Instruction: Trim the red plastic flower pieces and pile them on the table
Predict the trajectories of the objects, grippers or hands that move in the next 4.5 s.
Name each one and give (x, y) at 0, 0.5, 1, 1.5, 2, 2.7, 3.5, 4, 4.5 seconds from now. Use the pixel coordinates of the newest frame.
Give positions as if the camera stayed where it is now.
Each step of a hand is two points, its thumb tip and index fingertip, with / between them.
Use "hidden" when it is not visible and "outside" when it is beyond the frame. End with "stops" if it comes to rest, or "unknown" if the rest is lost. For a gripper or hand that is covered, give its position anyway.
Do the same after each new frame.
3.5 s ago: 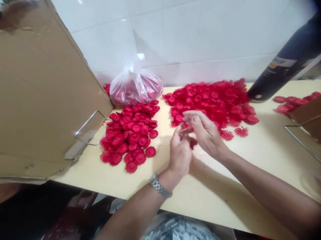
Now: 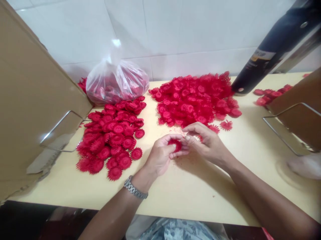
left hand: (181, 147)/(184, 138) (179, 143)/(180, 142) (179, 144)/(183, 134) (182, 148)/(186, 133) (176, 143)/(177, 135) (184, 148)/(188, 136) (180, 145)/(182, 136) (180, 142)/(179, 138) (176, 141)/(176, 136)
right hand: (187, 138)/(183, 134) (186, 139)/(182, 139) (179, 145)/(180, 145) (183, 141)/(181, 146) (208, 122)/(209, 126) (182, 141)/(182, 147) (177, 146)/(176, 145) (184, 137)/(187, 142) (187, 133)/(189, 140)

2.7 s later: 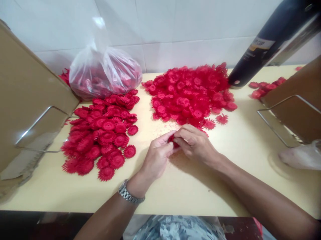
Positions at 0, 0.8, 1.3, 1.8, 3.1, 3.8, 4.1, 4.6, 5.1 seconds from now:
stack of red plastic flower pieces: (173, 140) (169, 139) (173, 138) (172, 138) hidden (162, 133) (171, 134) (165, 137) (165, 137)
red plastic flower piece: hidden hidden hidden (178, 132) (182, 137) (180, 138) (179, 137) (179, 132) (182, 133)
left hand: (179, 145)/(184, 131) (175, 141)/(177, 132) (174, 138)/(174, 134) (171, 137)/(170, 132) (171, 135)/(172, 137) (163, 130)/(160, 133) (168, 133)/(167, 135) (168, 131)/(167, 136) (166, 132)/(166, 136)
right hand: (177, 137)/(177, 143) (172, 143)/(171, 141) (179, 133)/(182, 138) (182, 129)/(184, 135) (180, 132)/(187, 142) (179, 139)/(183, 144) (179, 138)/(177, 142) (178, 135)/(180, 143) (181, 130)/(191, 144)

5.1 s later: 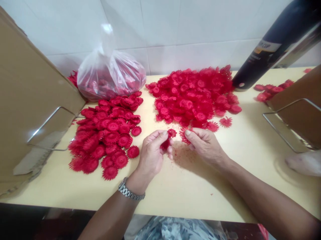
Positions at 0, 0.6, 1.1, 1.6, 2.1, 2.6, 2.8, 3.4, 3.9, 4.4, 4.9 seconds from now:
stack of red plastic flower pieces: (168, 138) (176, 138) (172, 139) (168, 137) (176, 132) (176, 135) (171, 140) (166, 142) (170, 141) (171, 141) (173, 138)
red plastic flower piece: (185, 135) (180, 142) (183, 141) (178, 142) (197, 142) hidden hidden hidden hidden hidden hidden
left hand: (169, 133)/(169, 137) (173, 134)/(174, 143) (174, 137)/(170, 143) (168, 134)/(165, 141) (176, 129)/(172, 134) (179, 134)/(183, 127) (178, 140)/(178, 135) (173, 135)/(175, 137) (175, 137)/(177, 136) (171, 132)/(176, 141) (176, 140)/(181, 136)
right hand: (184, 132)/(194, 146) (178, 143)/(180, 155) (175, 148)/(184, 152) (175, 148)/(189, 152) (210, 118)/(224, 128) (194, 129)/(195, 135) (186, 135)/(185, 139) (170, 141)/(171, 142) (173, 139)/(173, 136) (172, 139)/(172, 141) (178, 132)/(183, 136)

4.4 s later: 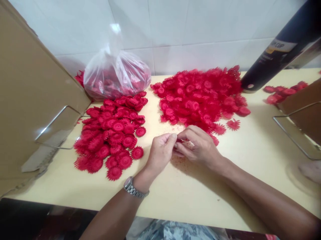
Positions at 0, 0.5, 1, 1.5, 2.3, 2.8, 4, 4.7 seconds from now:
left hand: (178, 134)/(182, 143) (183, 142)/(188, 138) (179, 139)/(179, 139) (181, 142)/(181, 140) (177, 134)/(184, 144) (182, 140)/(186, 136) (178, 136)/(178, 144) (180, 138)/(176, 149)
right hand: (178, 141)/(178, 142) (185, 134)/(190, 138) (201, 122)/(197, 119) (194, 128)/(187, 128) (178, 140)/(180, 143) (186, 131)/(189, 138) (180, 139)/(181, 143) (182, 136)/(187, 147)

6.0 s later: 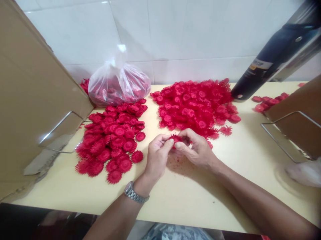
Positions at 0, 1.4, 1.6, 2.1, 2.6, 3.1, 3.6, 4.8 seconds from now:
left hand: (175, 140)/(173, 141) (176, 144)/(174, 146) (173, 144)/(172, 146) (177, 142)/(177, 146) (174, 140)/(174, 147) (173, 138)/(173, 145) (173, 139)/(175, 146) (176, 141)/(177, 148)
right hand: (176, 143)/(180, 143) (186, 137)/(179, 139) (196, 129)/(189, 129) (177, 145)/(178, 144) (185, 139)/(178, 140) (181, 140)/(179, 141) (180, 143)/(180, 142) (179, 143)/(180, 145)

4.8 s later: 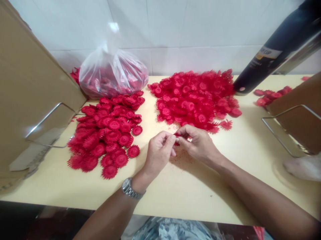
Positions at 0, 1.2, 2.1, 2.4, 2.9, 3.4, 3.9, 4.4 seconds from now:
left hand: (174, 135)/(175, 143) (176, 138)/(175, 141) (179, 139)/(180, 137) (179, 140)/(178, 142) (172, 137)/(170, 140) (173, 138)/(169, 143) (175, 139)/(175, 141) (177, 140)/(177, 139)
right hand: (177, 138)/(179, 139) (179, 136)/(180, 141) (179, 130)/(182, 138) (178, 129)/(183, 143) (177, 136)/(175, 132) (200, 115)/(198, 119) (170, 141)/(177, 141) (176, 135)/(176, 138)

